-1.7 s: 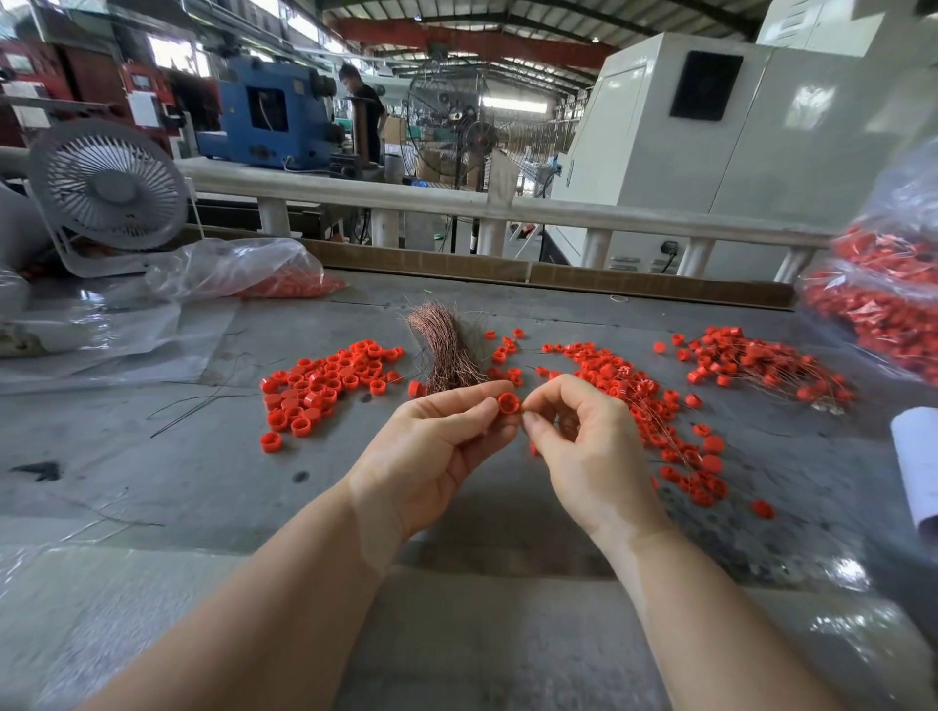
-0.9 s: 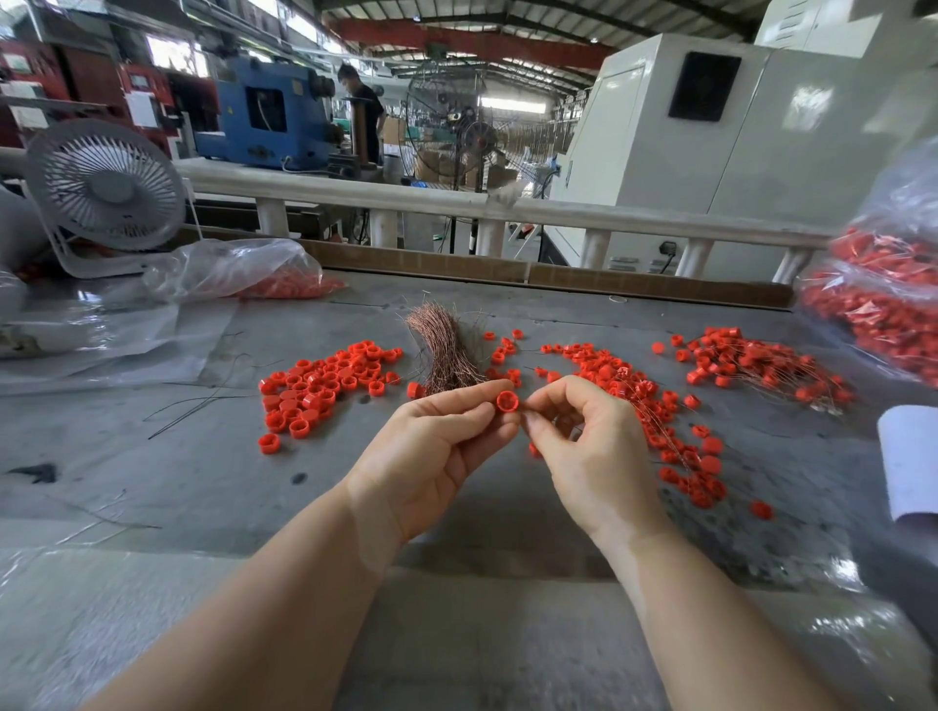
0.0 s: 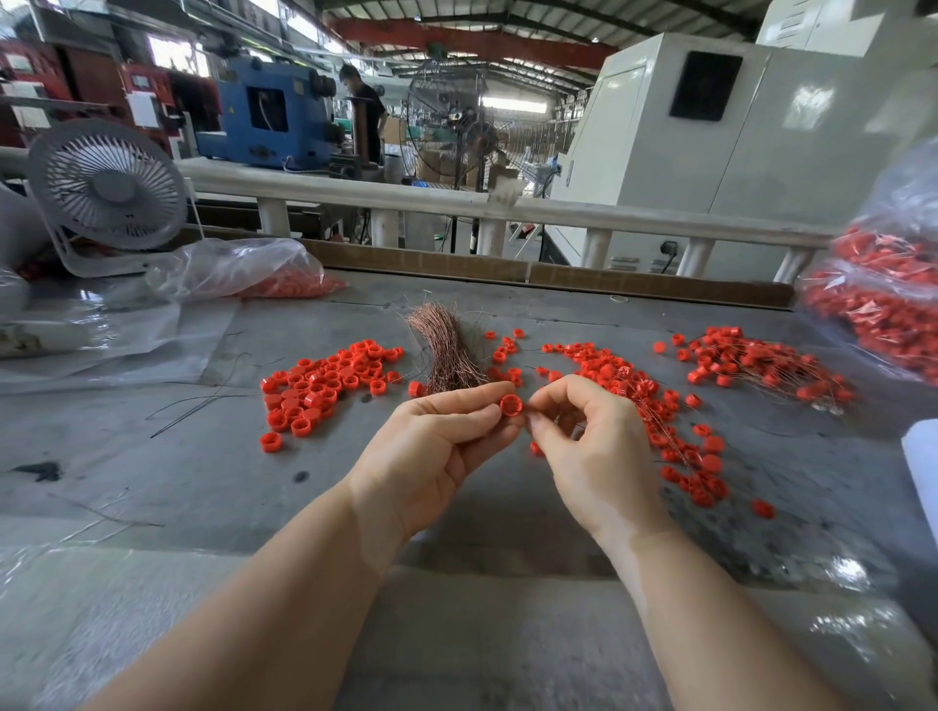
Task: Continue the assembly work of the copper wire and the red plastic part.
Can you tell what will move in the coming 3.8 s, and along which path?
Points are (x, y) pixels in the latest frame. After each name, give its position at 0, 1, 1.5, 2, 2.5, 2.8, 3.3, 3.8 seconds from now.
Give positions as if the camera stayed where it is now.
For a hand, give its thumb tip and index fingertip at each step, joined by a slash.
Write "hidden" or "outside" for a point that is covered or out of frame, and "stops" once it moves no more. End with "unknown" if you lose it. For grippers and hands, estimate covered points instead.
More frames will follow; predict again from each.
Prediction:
red plastic cap: (510, 405) (496, 389) (485, 383) (491, 396) (490, 391) (502, 395) stops
thin copper wire: (525, 410) (515, 398) (509, 413) (513, 440) (520, 448) (518, 446) (520, 450) (521, 453)
small red plastic insert: (535, 449) (535, 449) (534, 449) (534, 448) (524, 394) (513, 395) stops
left hand: (501, 417)/(522, 396) (493, 403)/(512, 378) (485, 395)/(504, 380) (494, 403)/(503, 389) (491, 395)/(500, 382) (503, 399)/(514, 384) stops
right hand: (526, 408)/(524, 416) (514, 407)/(507, 402) (528, 434)/(508, 417) (541, 437)/(529, 431) (528, 396)/(518, 391) (517, 400)/(511, 396) (519, 406)/(518, 404) (523, 405)/(519, 407)

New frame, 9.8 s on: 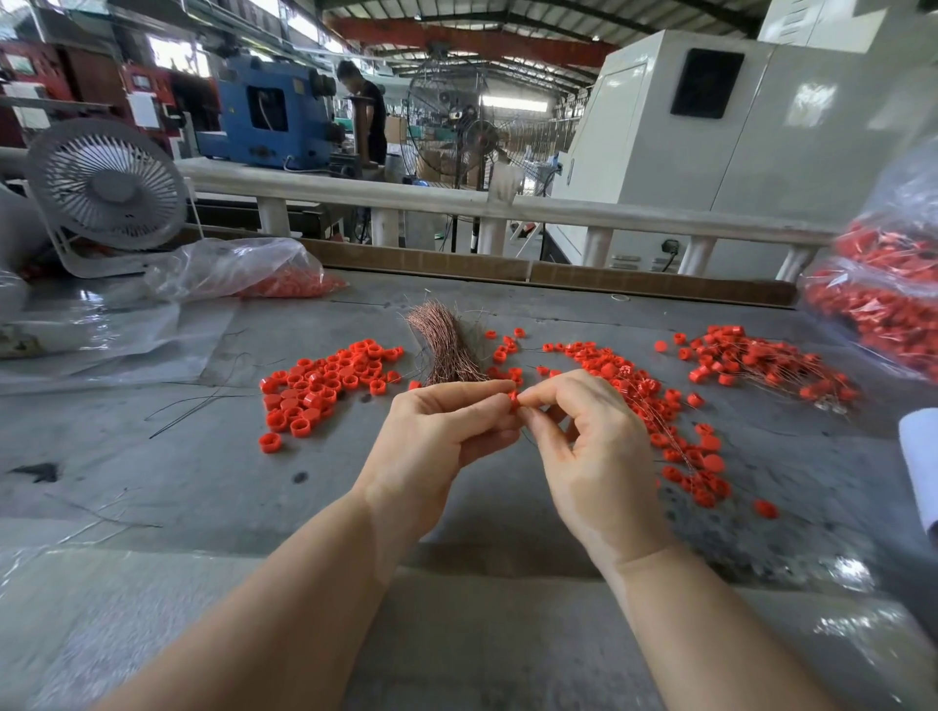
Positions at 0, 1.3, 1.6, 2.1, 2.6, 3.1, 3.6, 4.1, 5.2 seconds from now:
red plastic cap: (511, 399) (508, 396) (509, 398) (510, 400) (509, 399) (509, 400) (499, 418) stops
thin copper wire: hidden hidden hidden hidden hidden hidden (530, 446) (520, 438) (512, 417)
small red plastic insert: (516, 400) (517, 396) (516, 399) (516, 400) (514, 401) (515, 400) (555, 441) hidden hidden
left hand: (513, 407)/(523, 391) (511, 407)/(517, 383) (512, 408)/(518, 386) (512, 409)/(515, 390) (508, 406)/(517, 390) (505, 406)/(512, 395) (496, 414)/(503, 406) stops
right hand: (528, 404)/(522, 407) (523, 402)/(523, 408) (524, 402)/(521, 408) (520, 405)/(518, 408) (518, 404)/(515, 409) (515, 400)/(514, 407) (570, 432)/(557, 434) (523, 410)/(507, 409) (528, 416)/(513, 413)

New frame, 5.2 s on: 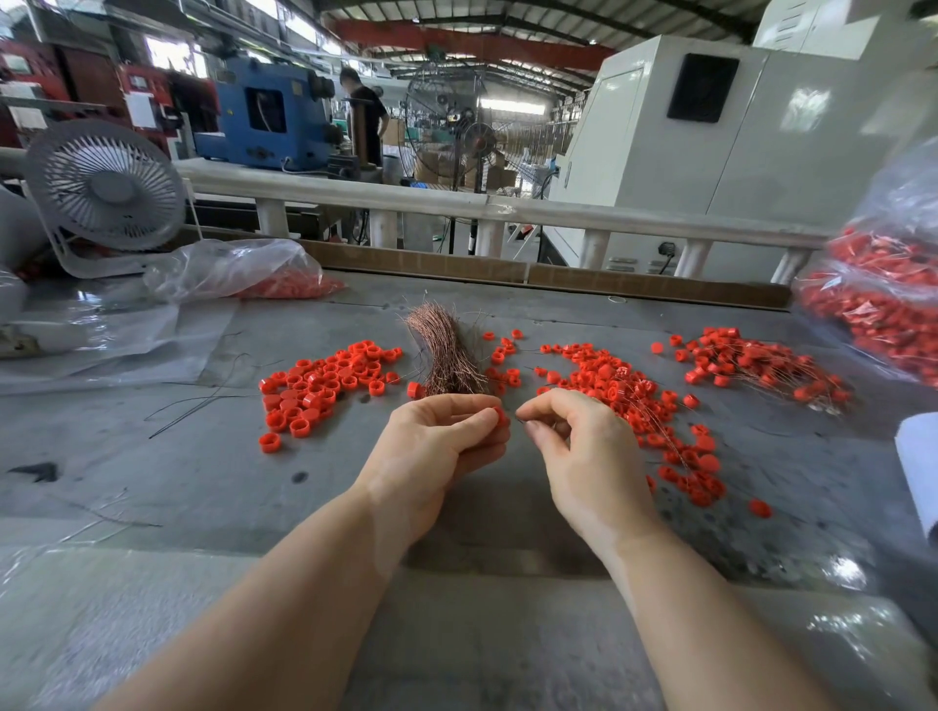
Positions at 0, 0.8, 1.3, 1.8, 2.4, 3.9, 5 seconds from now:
red plastic cap: (498, 416) (501, 419) (482, 432) hidden hidden hidden hidden
left hand: (497, 415)/(504, 406) (498, 415)/(508, 405) (477, 413)/(505, 416) (499, 406)/(504, 419) (497, 405)/(500, 418) (505, 401)/(507, 420) (494, 403)/(503, 418)
right hand: (529, 417)/(515, 414) (530, 416)/(510, 417) (522, 417)/(506, 407) (509, 416)/(499, 412) stops

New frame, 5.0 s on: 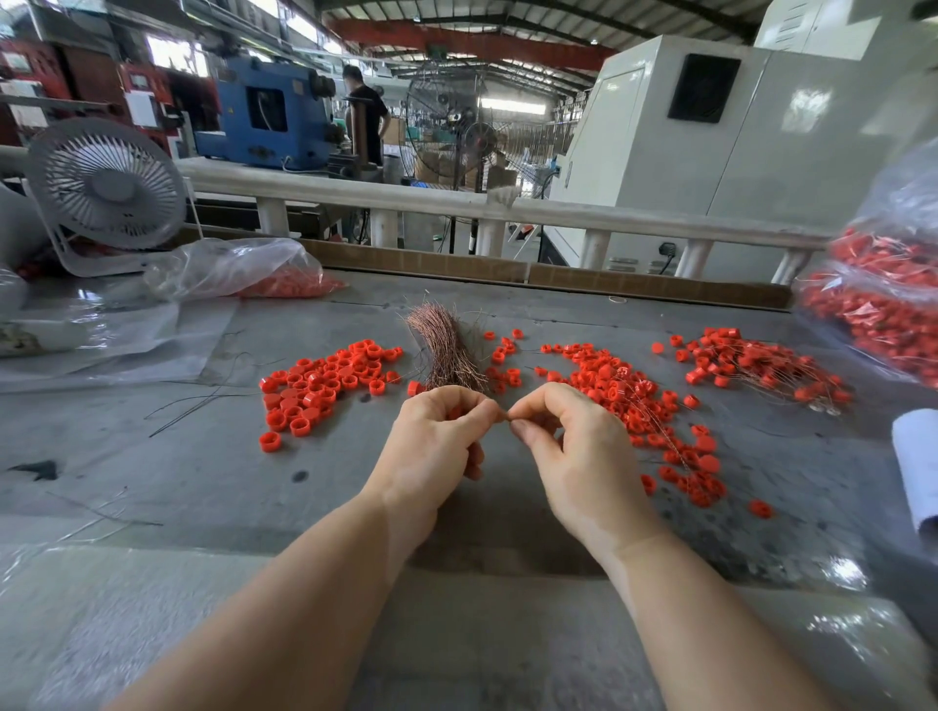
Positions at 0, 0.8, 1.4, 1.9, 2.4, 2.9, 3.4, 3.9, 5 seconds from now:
red plastic cap: hidden (483, 402) (499, 394) (497, 394) (496, 395) (498, 397) (497, 401) (498, 402) (499, 387)
thin copper wire: (504, 418) (515, 407) (521, 402) (514, 402) (510, 404) (510, 407) (509, 410) (510, 411) (515, 400)
left hand: (494, 403)/(503, 417) (490, 399)/(498, 378) (497, 399)/(508, 381) (489, 402)/(507, 384) (495, 403)/(509, 384) (485, 394)/(504, 383) (487, 403)/(503, 389) (486, 406)/(503, 392) (492, 403)/(511, 376)
right hand: (512, 420)/(506, 422) (533, 408)/(527, 413) (532, 398)/(528, 400) (524, 401)/(517, 404) (515, 405)/(510, 409) (515, 407)/(508, 410) (513, 409)/(506, 413) (517, 408)/(509, 410) (518, 404)/(506, 403)

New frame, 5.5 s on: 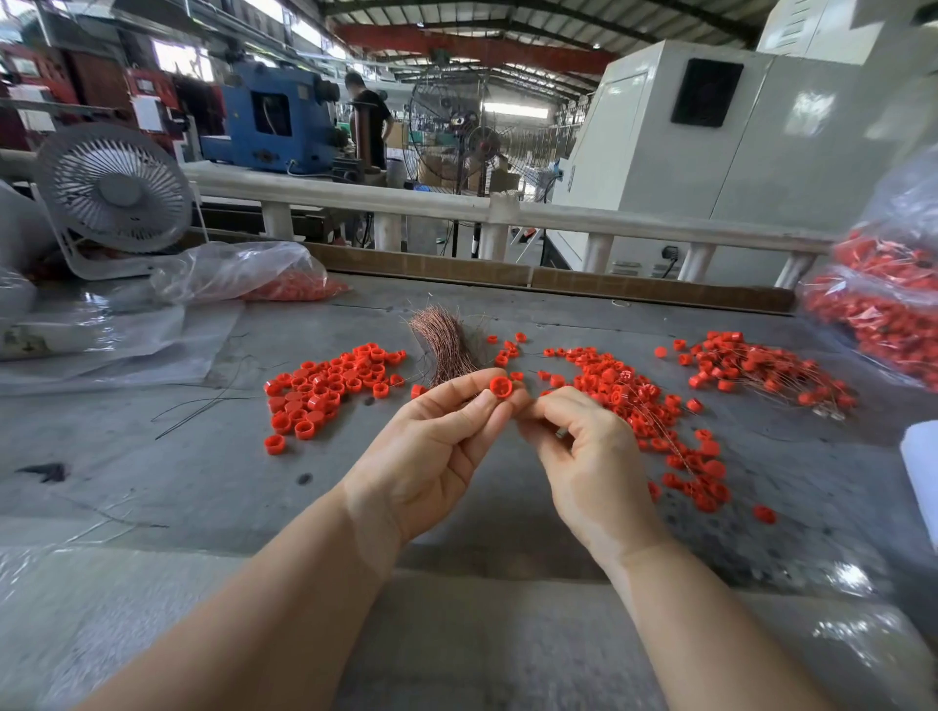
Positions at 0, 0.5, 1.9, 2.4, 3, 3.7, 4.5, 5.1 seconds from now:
red plastic cap: (501, 387) (485, 382) (509, 403) (511, 404) (513, 406) (512, 406) (513, 403) (513, 397)
thin copper wire: (517, 410) (508, 416) (525, 450) (528, 451) (527, 449) (518, 443) (508, 437) hidden
small red plastic insert: (554, 452) (554, 452) (518, 403) (519, 404) (519, 406) (518, 408) (520, 405) (521, 397)
left hand: (495, 403)/(514, 380) (486, 393)/(495, 377) (510, 412)/(520, 394) (513, 413)/(521, 395) (514, 415)/(523, 396) (511, 417)/(524, 398) (515, 412)/(524, 389) (515, 410)/(522, 394)
right hand: (519, 417)/(505, 418) (519, 426)/(499, 417) (520, 406)/(521, 407) (522, 409)/(526, 412) (523, 412)/(524, 412) (525, 413)/(521, 411) stops

